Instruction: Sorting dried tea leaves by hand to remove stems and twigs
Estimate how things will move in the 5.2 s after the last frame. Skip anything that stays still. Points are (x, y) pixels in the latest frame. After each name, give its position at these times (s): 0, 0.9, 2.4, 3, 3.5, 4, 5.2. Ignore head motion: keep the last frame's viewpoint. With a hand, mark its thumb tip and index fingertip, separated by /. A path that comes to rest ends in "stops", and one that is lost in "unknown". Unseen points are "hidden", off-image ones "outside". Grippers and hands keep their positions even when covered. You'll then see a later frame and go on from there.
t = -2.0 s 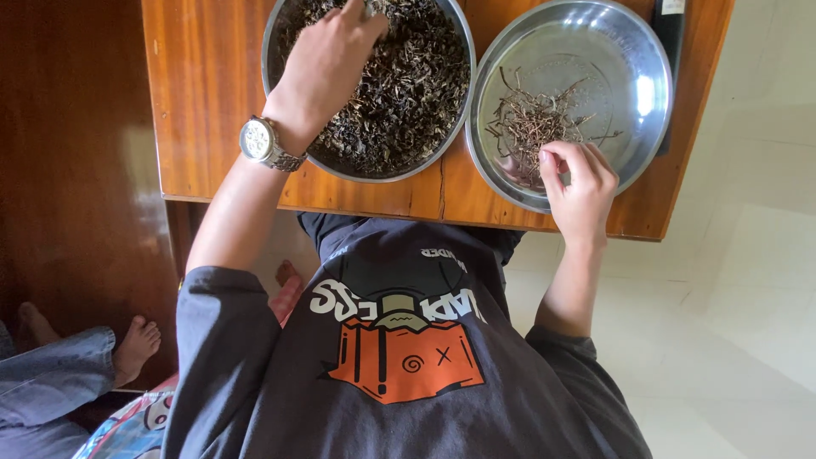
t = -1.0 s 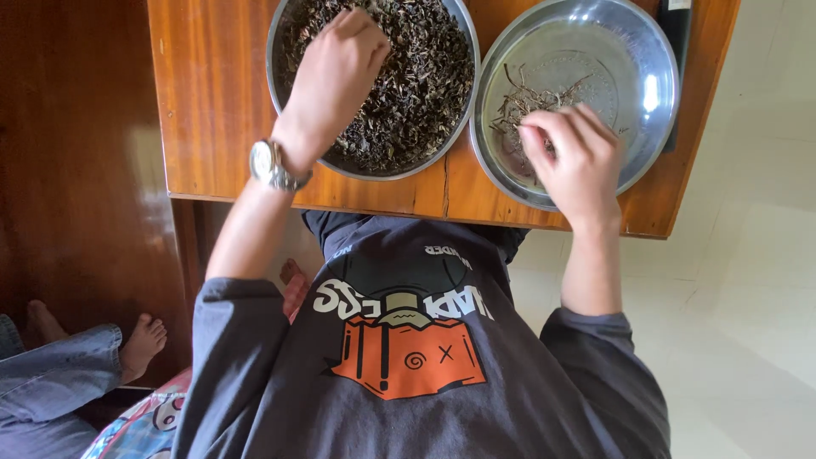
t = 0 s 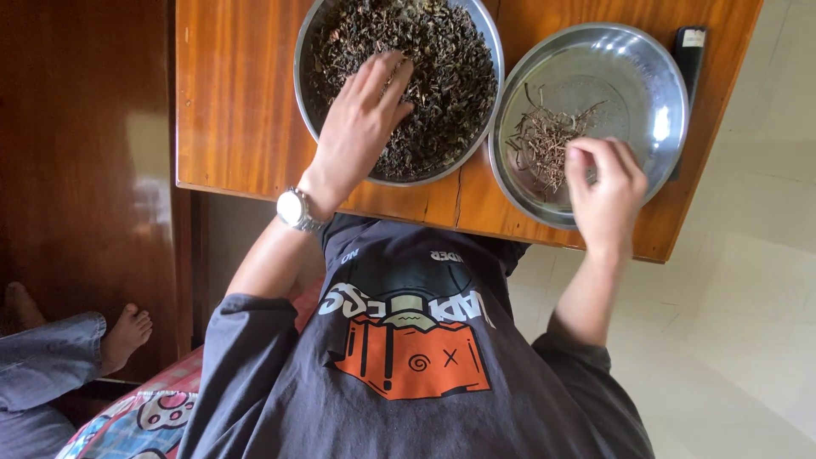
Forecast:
left hand: (413, 102)/(408, 66) (382, 52)/(377, 22) (368, 50)/(367, 48) (390, 73)/(383, 49) (398, 49)/(397, 49) (400, 56)/(408, 54) (429, 109)/(419, 100)
right hand: (574, 146)/(572, 145) (572, 169)/(571, 171) (431, 72)/(429, 44) (431, 51)/(424, 47) (427, 62)/(426, 56) (434, 74)/(436, 70) (501, 112)/(503, 110)

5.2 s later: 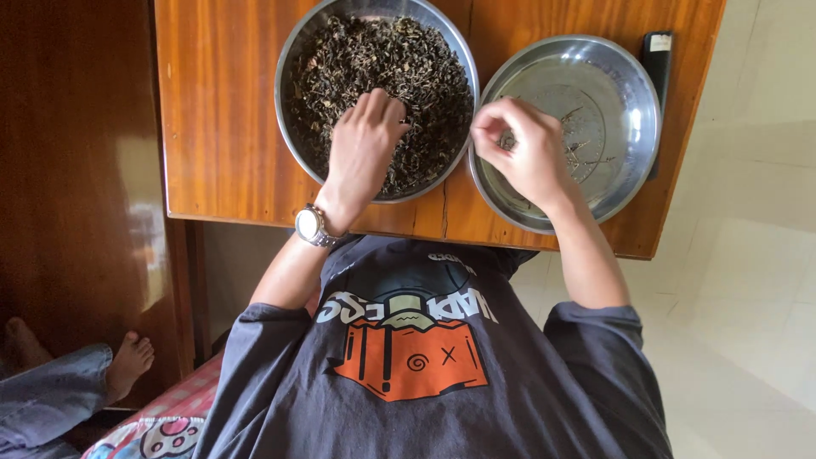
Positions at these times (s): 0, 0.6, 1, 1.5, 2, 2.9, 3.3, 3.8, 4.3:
thin brown tea stem: hidden hidden hidden hidden hidden hidden (403, 141) (540, 171) hidden
left hand: (408, 127)/(397, 119) (373, 120)/(383, 113) (405, 122)/(383, 108) (381, 107)/(387, 104) (384, 112)/(388, 102) (377, 137)/(367, 136) (396, 145)/(389, 145) (352, 77)/(353, 70) (364, 77)/(362, 78)
right hand: (477, 128)/(478, 126) (527, 138)/(529, 133) (457, 124)/(459, 112) (457, 123)/(462, 112) (447, 134)/(454, 124) (388, 137)/(385, 119) (409, 136)/(413, 137) (548, 166)/(555, 177) (506, 146)/(515, 145)

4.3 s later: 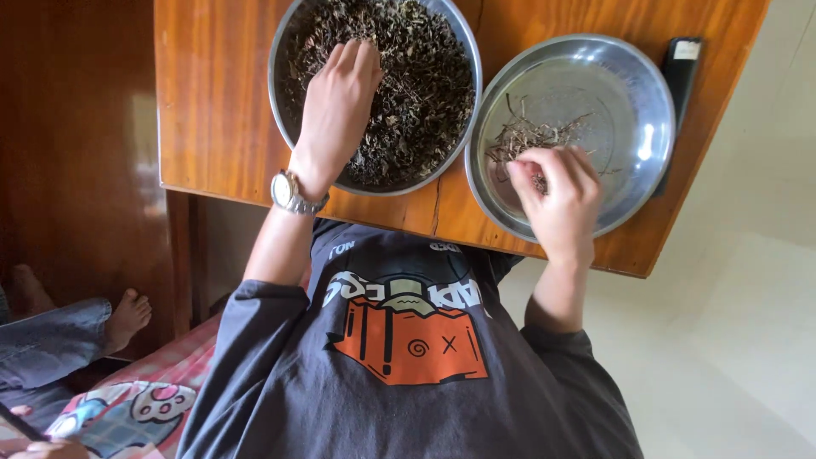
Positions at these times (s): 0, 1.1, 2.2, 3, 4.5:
left hand: (372, 70)/(369, 71) (393, 135)/(398, 132) (383, 104)/(394, 89) (382, 116)/(374, 111) (368, 119)/(366, 118)
right hand: (512, 158)/(521, 159) (400, 132)/(410, 133) (509, 147)/(513, 144) (423, 80)/(431, 62) (388, 71)/(384, 68)

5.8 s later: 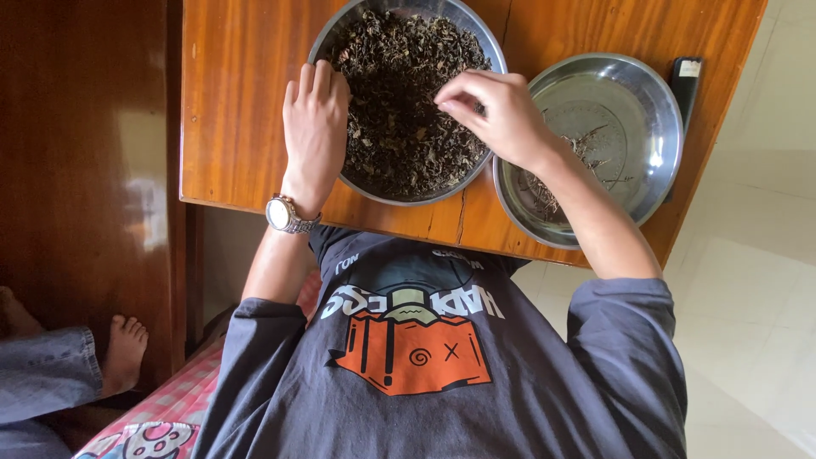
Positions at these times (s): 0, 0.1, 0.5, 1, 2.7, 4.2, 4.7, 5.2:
thin brown tea stem: (435, 105) (442, 107) (537, 159) hidden hidden hidden hidden hidden
dried tea leaf with stem: hidden hidden (353, 78) (465, 158) hidden hidden hidden hidden
left hand: (327, 96)/(336, 85) (336, 91)/(335, 89) (352, 79)/(341, 83) (457, 148)/(446, 153) (423, 166)/(414, 173) (416, 167)/(407, 176) stops
right hand: (441, 106)/(440, 102) (450, 108)/(450, 103) (541, 154)/(552, 158) (460, 167)/(473, 157) unknown

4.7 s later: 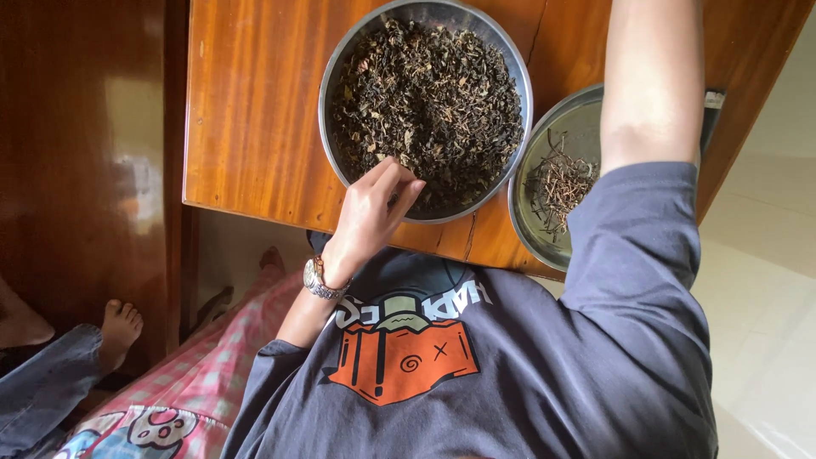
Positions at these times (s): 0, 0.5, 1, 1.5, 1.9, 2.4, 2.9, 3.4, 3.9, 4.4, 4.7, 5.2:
left hand: (422, 182)/(411, 190) (421, 184)/(412, 188) (430, 185)/(420, 188) (376, 87)/(374, 85) (424, 106)/(412, 83) (425, 94)/(416, 88) (446, 112)/(441, 86) (425, 104)/(447, 89) (431, 114)/(436, 117) (435, 152)/(432, 153) (463, 184)/(462, 182) (409, 62)/(416, 53)

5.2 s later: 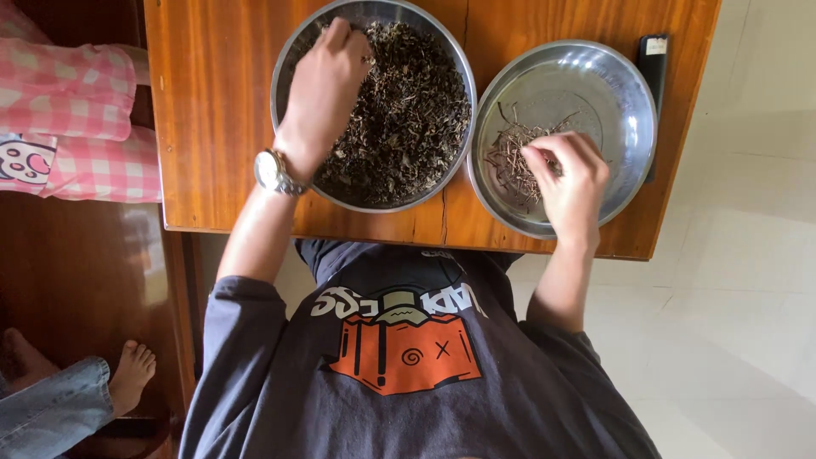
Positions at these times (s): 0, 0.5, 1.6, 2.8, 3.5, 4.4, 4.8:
thin brown tea stem: hidden hidden (468, 160) (512, 148) hidden hidden hidden
thin brown tea stem: hidden hidden hidden hidden (456, 167) (564, 173) hidden
left hand: (358, 59)/(362, 49) (341, 55)/(357, 47) (459, 167)/(457, 162) (391, 100)/(405, 84) (450, 175)/(456, 173) (554, 175)/(553, 172) (523, 149)/(512, 157)
right hand: (525, 145)/(534, 147) (541, 148)/(548, 148) (471, 162)/(472, 161) (517, 149)/(517, 149) (455, 171)/(460, 171) (579, 177)/(572, 179) (579, 180)/(576, 186)

